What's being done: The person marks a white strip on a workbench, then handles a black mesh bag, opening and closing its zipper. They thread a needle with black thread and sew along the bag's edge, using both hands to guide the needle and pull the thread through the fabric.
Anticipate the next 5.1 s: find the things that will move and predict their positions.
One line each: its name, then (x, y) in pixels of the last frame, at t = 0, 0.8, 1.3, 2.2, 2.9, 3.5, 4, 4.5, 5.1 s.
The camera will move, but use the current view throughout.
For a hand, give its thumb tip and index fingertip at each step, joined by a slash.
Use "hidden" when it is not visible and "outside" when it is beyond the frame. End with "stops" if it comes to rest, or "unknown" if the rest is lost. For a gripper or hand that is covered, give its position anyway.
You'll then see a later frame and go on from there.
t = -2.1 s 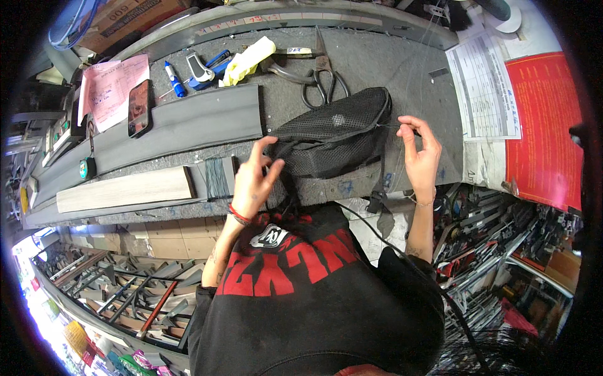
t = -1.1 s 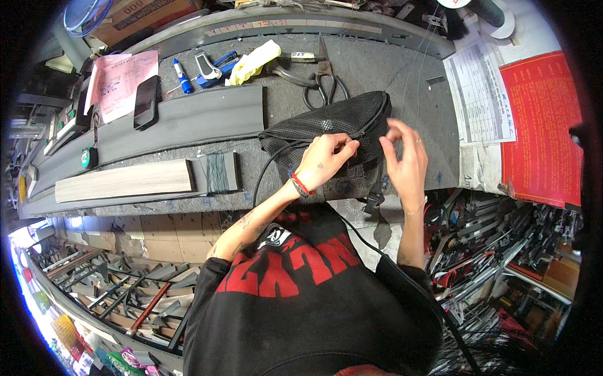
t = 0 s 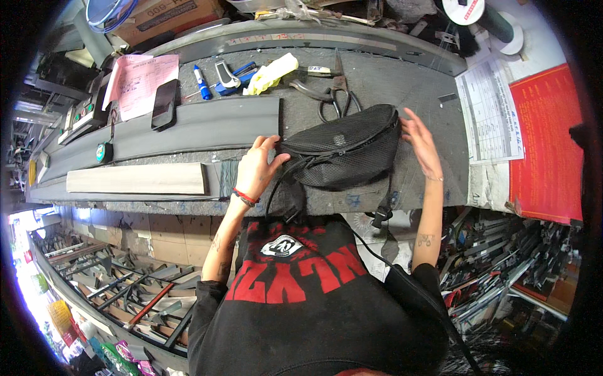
black mesh waist bag: (341, 149) (344, 150) (355, 156) (369, 150) (362, 137) (359, 137) (359, 139) (355, 134) (364, 124)
left hand: (285, 152)/(277, 142) (281, 171)/(267, 156) (248, 178)/(232, 169) (251, 147)/(231, 145) (211, 121)/(199, 104) (222, 149)/(217, 137) (224, 115)/(222, 111) (218, 131)/(213, 135) (186, 182)/(180, 175)
right hand: (408, 123)/(404, 111) (450, 117)/(450, 106) (494, 134)/(494, 119) (485, 120)/(482, 109) (481, 130)/(477, 121) (467, 116)/(471, 118) (473, 158)/(469, 153) (471, 118)/(469, 112) (453, 113)/(458, 111)

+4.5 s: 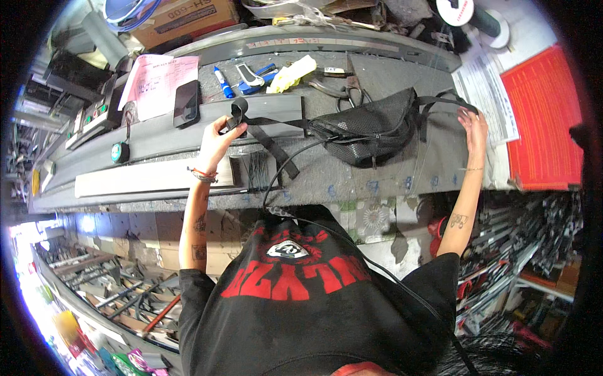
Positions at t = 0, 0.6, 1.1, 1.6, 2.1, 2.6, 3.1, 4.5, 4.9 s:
small blue lighter: hidden (204, 195) (263, 282) hidden hidden hidden hidden hidden hidden
left hand: (245, 126)/(239, 130) (213, 176)/(206, 170) (251, 282)/(246, 277) (258, 286)/(256, 281) (281, 220)/(277, 217) (309, 160)/(295, 149) (318, 145)/(313, 140) (334, 122)/(330, 118) (334, 122)/(330, 118)
right hand: (469, 108)/(467, 103) (453, 105)/(457, 104) (386, 68)/(378, 57) (292, 99)/(286, 95) (387, 108)/(370, 102) (414, 121)/(408, 114) (415, 123)/(410, 118) (448, 112)/(465, 103) (444, 97)/(446, 89)

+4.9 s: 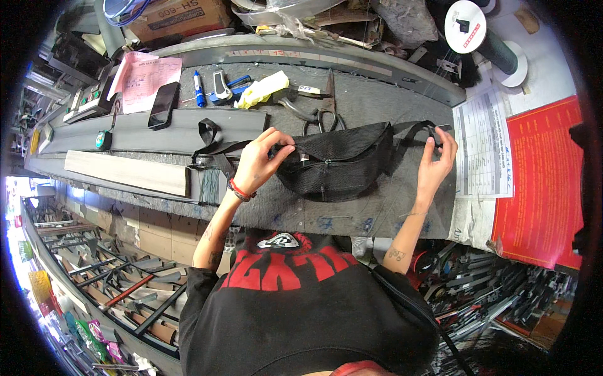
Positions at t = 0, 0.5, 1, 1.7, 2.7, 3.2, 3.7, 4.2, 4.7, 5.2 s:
silver and black utility knife: (220, 86) (220, 86) (220, 86) (220, 86) (220, 86) (224, 75) (293, 133) (301, 147) (225, 112) (314, 86)
length of black thread: hidden hidden hidden hidden (230, 153) (203, 151) (179, 150) (158, 149) (187, 144) (247, 137)
small blue lighter: hidden hidden hidden hidden hidden (109, 216) (125, 196) (144, 176) hidden hidden
left hand: (291, 149)/(288, 144) (318, 176)/(316, 156) (318, 171)/(315, 166) (305, 176)/(302, 163) (183, 195)/(202, 190) (88, 199)/(97, 183) (58, 222)/(60, 211) (137, 144)/(155, 148) (183, 171)/(201, 174) (239, 164)/(261, 175)
right hand: (430, 136)/(435, 127) (338, 177)/(331, 169) (364, 167)/(362, 162) (417, 75)/(406, 72) (312, 84)/(297, 77) (220, 85)/(230, 72) (326, 154)/(307, 136) (323, 169)/(303, 125) (287, 102)/(243, 104) (351, 67)/(324, 64)

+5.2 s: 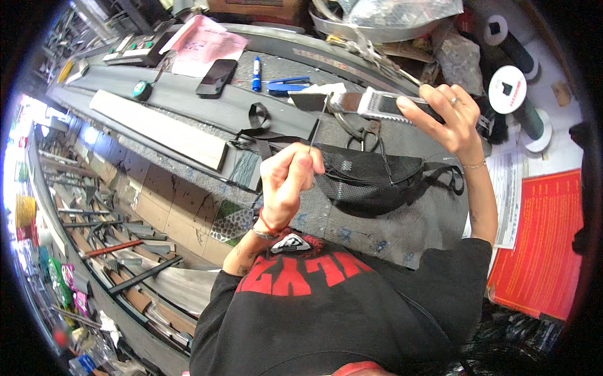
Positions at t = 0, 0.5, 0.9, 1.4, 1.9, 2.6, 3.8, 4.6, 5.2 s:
black mesh waist bag: (369, 182) (369, 182) (369, 182) (369, 182) (369, 182) (372, 178) (370, 181) (383, 179) (378, 178)
silver and black utility knife: (391, 105) (522, 188) (500, 189) (433, 146) (422, 136) stops
length of black thread: (317, 130) (177, 147) (193, 127) (242, 142) (345, 193) (340, 175) (337, 184) (344, 181) (355, 182)
small blue lighter: hidden hidden (202, 172) (234, 184) hidden hidden hidden hidden hidden
left hand: (302, 152)/(317, 168) (166, 170)/(180, 171) (185, 148)/(203, 147) (226, 157)/(241, 163) (358, 215)/(356, 222) (335, 160)/(338, 154) (328, 177)/(331, 169) (338, 169)/(339, 170) (342, 177)/(341, 172)
right hand: (418, 100)/(404, 90) (524, 197)/(511, 188) (495, 190)/(508, 182) (437, 134)/(434, 134) (359, 192)/(352, 187) (337, 190)/(342, 181) (342, 192)/(345, 190) (348, 185)/(350, 185) (363, 190)/(365, 190)

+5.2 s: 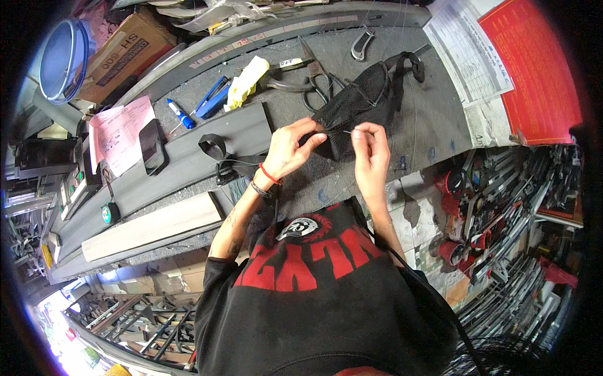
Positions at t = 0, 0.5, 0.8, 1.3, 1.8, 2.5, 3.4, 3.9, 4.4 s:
length of black thread: (339, 132) (332, 140) (341, 139) (341, 146) (337, 142) (335, 145) (332, 145) (333, 145) (329, 129)
left hand: (324, 136)/(320, 131) (323, 129)/(320, 124) (331, 141)/(329, 128) (322, 132)/(322, 122) (319, 136)/(319, 130) (323, 139)/(321, 133) (323, 144)/(331, 138) (323, 144)/(328, 138) (321, 130)/(321, 122)
right hand: (351, 134)/(352, 132) (343, 141)/(342, 131) (345, 144)/(344, 143) (343, 149)/(343, 148) (342, 146)/(341, 147) (339, 147)/(339, 148) (334, 147)/(335, 149) (335, 147)/(336, 149) (334, 137)/(337, 128)

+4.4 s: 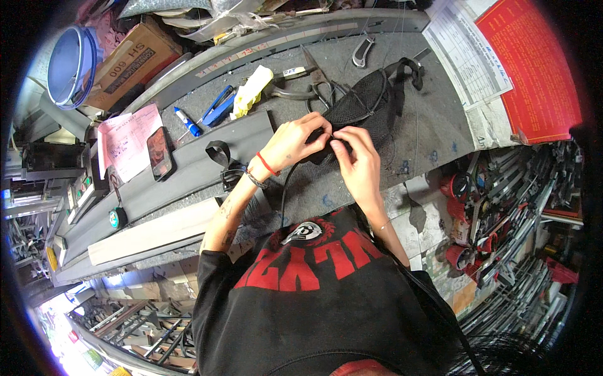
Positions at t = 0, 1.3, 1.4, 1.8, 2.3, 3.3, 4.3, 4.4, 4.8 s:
length of black thread: (332, 135) (317, 121) (317, 122) (318, 121) (318, 121) (343, 152) (337, 154) (336, 154) (338, 145)
left hand: (324, 137)/(324, 129) (310, 116)/(313, 120) (310, 116)/(312, 121) (310, 117)/(312, 121) (311, 119)/(318, 120) (309, 125)/(305, 127) (320, 149)/(329, 141) (321, 153)/(329, 145) (327, 151)/(326, 144)
right hand: (337, 143)/(340, 134) (322, 136)/(324, 146) (321, 136)/(325, 146) (323, 135)/(324, 146) (322, 135)/(323, 146) (356, 152)/(351, 138) (341, 151)/(342, 150) (339, 152)/(341, 151) (342, 146)/(345, 141)

